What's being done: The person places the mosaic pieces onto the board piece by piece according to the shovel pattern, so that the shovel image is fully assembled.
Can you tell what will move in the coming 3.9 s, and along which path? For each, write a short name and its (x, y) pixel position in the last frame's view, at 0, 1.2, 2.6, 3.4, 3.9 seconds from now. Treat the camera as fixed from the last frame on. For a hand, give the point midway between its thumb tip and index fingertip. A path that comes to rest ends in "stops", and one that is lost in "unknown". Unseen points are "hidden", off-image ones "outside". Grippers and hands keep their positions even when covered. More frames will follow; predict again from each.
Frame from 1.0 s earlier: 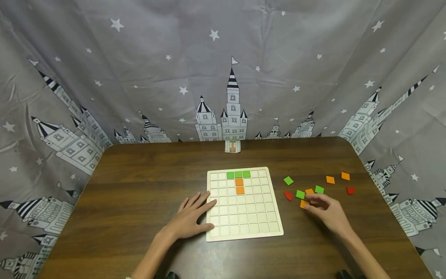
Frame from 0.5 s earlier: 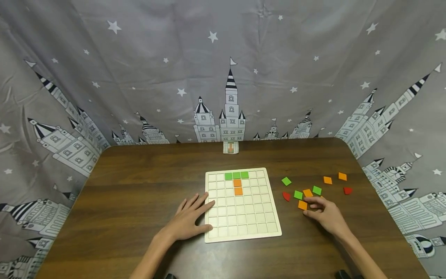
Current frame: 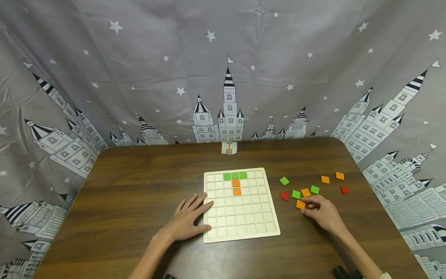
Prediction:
orange square tile: (300, 205) (265, 194) (240, 199) stops
right hand: (292, 204) (256, 195) (233, 199) stops

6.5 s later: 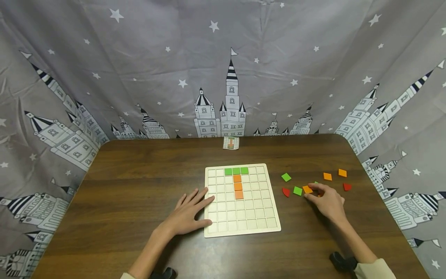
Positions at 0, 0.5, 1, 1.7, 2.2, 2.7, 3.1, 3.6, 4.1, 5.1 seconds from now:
orange square tile: (307, 189) (308, 188) (293, 185) (252, 196) (244, 204) (242, 204) stops
right hand: (298, 188) (298, 187) (284, 184) (243, 196) (236, 203) (233, 203) (232, 203) (231, 204) (236, 203) (298, 186)

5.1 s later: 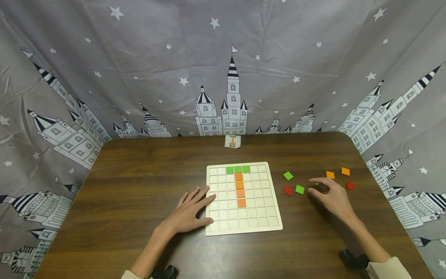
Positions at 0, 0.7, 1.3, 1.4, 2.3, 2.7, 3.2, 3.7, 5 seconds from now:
orange square tile: hidden (326, 196) (303, 191) (294, 190) (255, 200) (252, 201) stops
right hand: (300, 185) (317, 196) (295, 191) (286, 190) (247, 199) (245, 201) (244, 201) (243, 202) (311, 174)

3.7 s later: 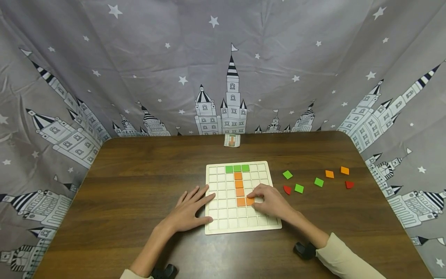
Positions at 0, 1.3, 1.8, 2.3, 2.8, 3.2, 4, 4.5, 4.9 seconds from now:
orange square tile: (330, 174) hidden (329, 173) (329, 173) (309, 172) (280, 179) (243, 198) (237, 200) (235, 202)
right hand: (242, 201) (310, 173) (320, 171) (319, 171) (300, 172) (271, 178) (233, 196) (227, 200) (226, 201)

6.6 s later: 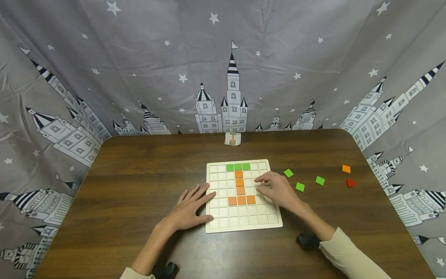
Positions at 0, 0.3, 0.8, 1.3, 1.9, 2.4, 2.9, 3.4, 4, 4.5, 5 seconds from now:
orange square tile: (346, 168) (346, 168) (346, 168) (347, 168) (346, 169) (345, 169) (328, 166) (287, 176) (249, 204) (247, 209) (244, 210)
right hand: (247, 185) (269, 180) (312, 170) (336, 167) (338, 169) (337, 168) (319, 166) (278, 176) (241, 203) (238, 209) (235, 209)

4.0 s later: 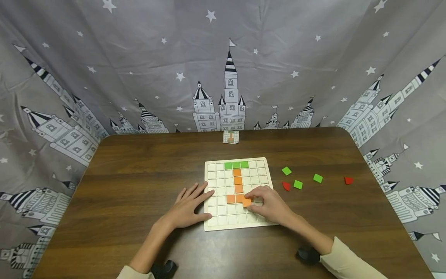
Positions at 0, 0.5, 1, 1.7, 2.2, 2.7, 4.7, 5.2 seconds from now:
green square tile: (298, 184) (298, 184) (298, 184) (298, 184) (298, 184) (298, 184) (252, 206) (250, 207)
right hand: (239, 201) (236, 207) (234, 207) (232, 208) (245, 196) (280, 185) (244, 206) (243, 207)

